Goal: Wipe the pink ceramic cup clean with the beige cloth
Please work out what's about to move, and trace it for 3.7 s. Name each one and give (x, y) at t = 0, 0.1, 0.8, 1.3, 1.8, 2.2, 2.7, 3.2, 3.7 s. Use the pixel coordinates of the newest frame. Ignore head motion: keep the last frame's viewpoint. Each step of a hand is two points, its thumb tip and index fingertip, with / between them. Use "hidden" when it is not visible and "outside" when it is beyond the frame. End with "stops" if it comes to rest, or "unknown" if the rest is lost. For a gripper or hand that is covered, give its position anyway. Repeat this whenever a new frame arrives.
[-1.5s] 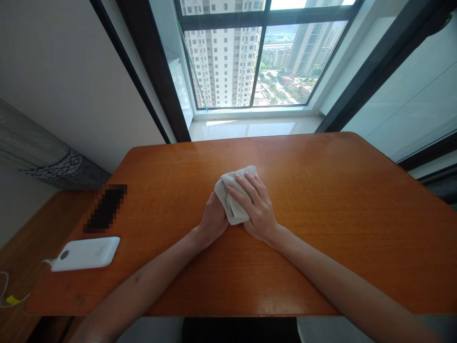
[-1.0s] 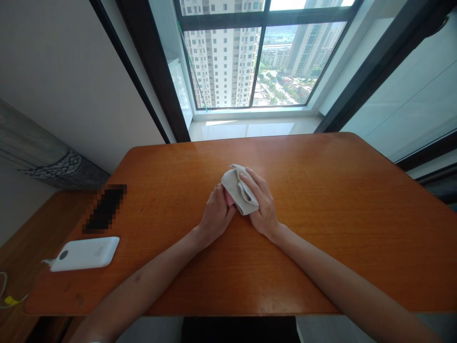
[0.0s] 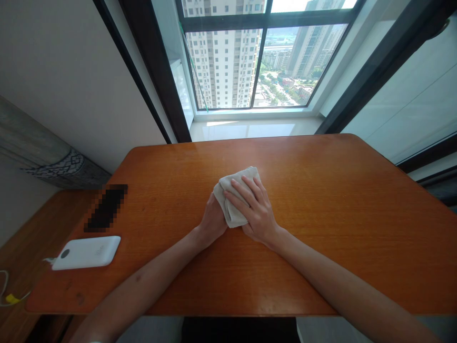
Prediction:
beige cloth: (236, 195) (236, 194) (235, 195) (243, 187) (238, 193) (237, 193) (234, 193) (232, 195) (249, 182)
right hand: (241, 209)/(228, 191) (245, 202)/(235, 183) (242, 207)/(230, 187) (250, 195)/(247, 172) (243, 204)/(236, 182) (242, 202)/(235, 181) (240, 204)/(231, 185) (237, 207)/(228, 186) (254, 190)/(251, 169)

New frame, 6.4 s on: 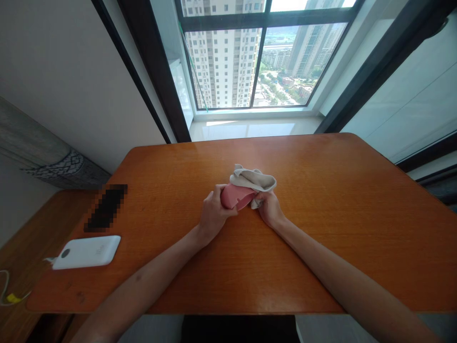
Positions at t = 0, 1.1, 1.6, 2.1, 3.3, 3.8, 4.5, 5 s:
pink ceramic cup: (236, 196) (227, 201) (234, 196) (238, 196) hidden hidden hidden (240, 194)
beige cloth: (253, 182) (242, 191) (251, 183) (262, 182) (233, 200) (233, 200) (234, 199) (255, 182)
left hand: (233, 205)/(228, 190) (234, 205)/(226, 192) (234, 204)/(225, 191) (236, 205)/(228, 193) (239, 206)/(238, 188) (241, 205)/(238, 193) (241, 206)/(243, 187) (237, 205)/(235, 183)
right hand: (253, 188)/(250, 190) (250, 199)/(242, 174) (253, 186)/(253, 196) (266, 182)/(253, 182) (231, 214)/(233, 185) (234, 213)/(232, 186) (233, 213)/(232, 182) (253, 186)/(243, 177)

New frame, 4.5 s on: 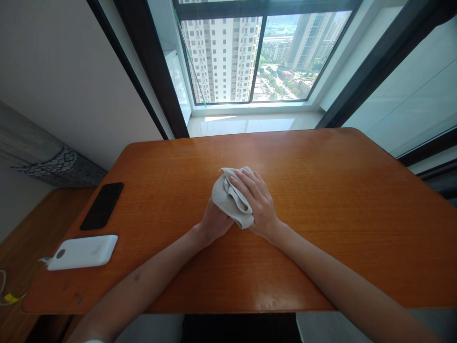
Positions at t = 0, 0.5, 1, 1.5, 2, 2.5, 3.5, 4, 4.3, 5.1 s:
pink ceramic cup: hidden (239, 192) (239, 191) (239, 188) (241, 188) (240, 190) hidden hidden hidden (227, 189)
beige cloth: (233, 196) (255, 179) (258, 174) (263, 174) (263, 176) (256, 181) (240, 190) stops
left hand: (241, 203)/(243, 184) (237, 202)/(234, 180) (234, 200)/(232, 181) (233, 196)/(229, 178) (234, 195)/(239, 170) (230, 195)/(241, 174) (241, 197)/(239, 176) (232, 193)/(237, 176) (230, 191)/(235, 175) (230, 191)/(228, 177)
right hand: (232, 211)/(232, 179) (254, 182)/(243, 174) (259, 175)/(248, 173) (260, 178)/(254, 170) (259, 180)/(251, 171) (255, 188)/(253, 167) (238, 203)/(232, 181) (240, 198)/(236, 177) stops

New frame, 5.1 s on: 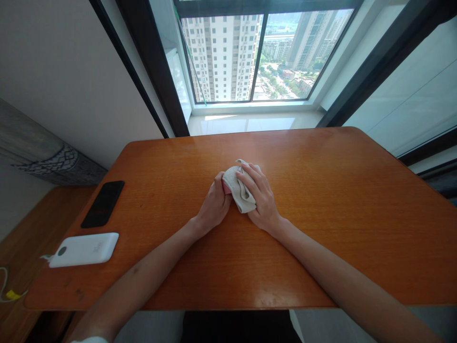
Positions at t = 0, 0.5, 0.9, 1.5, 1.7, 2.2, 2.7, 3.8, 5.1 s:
beige cloth: (240, 188) (241, 185) (242, 184) (242, 185) (240, 185) (239, 189) (235, 193) (241, 189) (248, 184)
left hand: (230, 189)/(228, 175) (224, 191)/(229, 179) (228, 190)/(228, 169) (229, 184)/(228, 169) (226, 184)/(226, 168) (228, 188)/(232, 188) (226, 195)/(226, 200) (236, 195)/(228, 183) (234, 198)/(225, 184)
right hand: (242, 196)/(237, 173) (244, 192)/(240, 170) (244, 193)/(241, 170) (244, 193)/(241, 170) (243, 194)/(239, 171) (242, 197)/(237, 175) (237, 203)/(231, 181) (241, 196)/(239, 173) (251, 189)/(245, 170)

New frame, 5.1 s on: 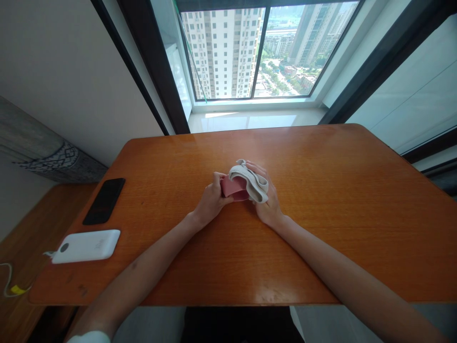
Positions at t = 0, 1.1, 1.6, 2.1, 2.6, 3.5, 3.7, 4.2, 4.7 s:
left hand: (235, 195)/(226, 182) (233, 195)/(230, 178) (232, 193)/(227, 172) (240, 190)/(234, 178) (234, 186)/(232, 179) (227, 190)/(232, 177) (227, 190)/(232, 177) (230, 190)/(233, 176) (232, 192)/(231, 170)

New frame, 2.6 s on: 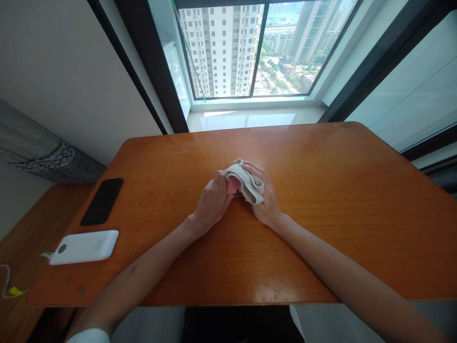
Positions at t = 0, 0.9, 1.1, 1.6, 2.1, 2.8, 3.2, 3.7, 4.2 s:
left hand: (233, 186)/(231, 178) (226, 190)/(231, 177) (226, 189)/(231, 176) (229, 190)/(232, 175) (231, 191)/(230, 169) (228, 188)/(231, 174) (228, 187)/(230, 176) (227, 183)/(229, 175) (226, 187)/(225, 171)

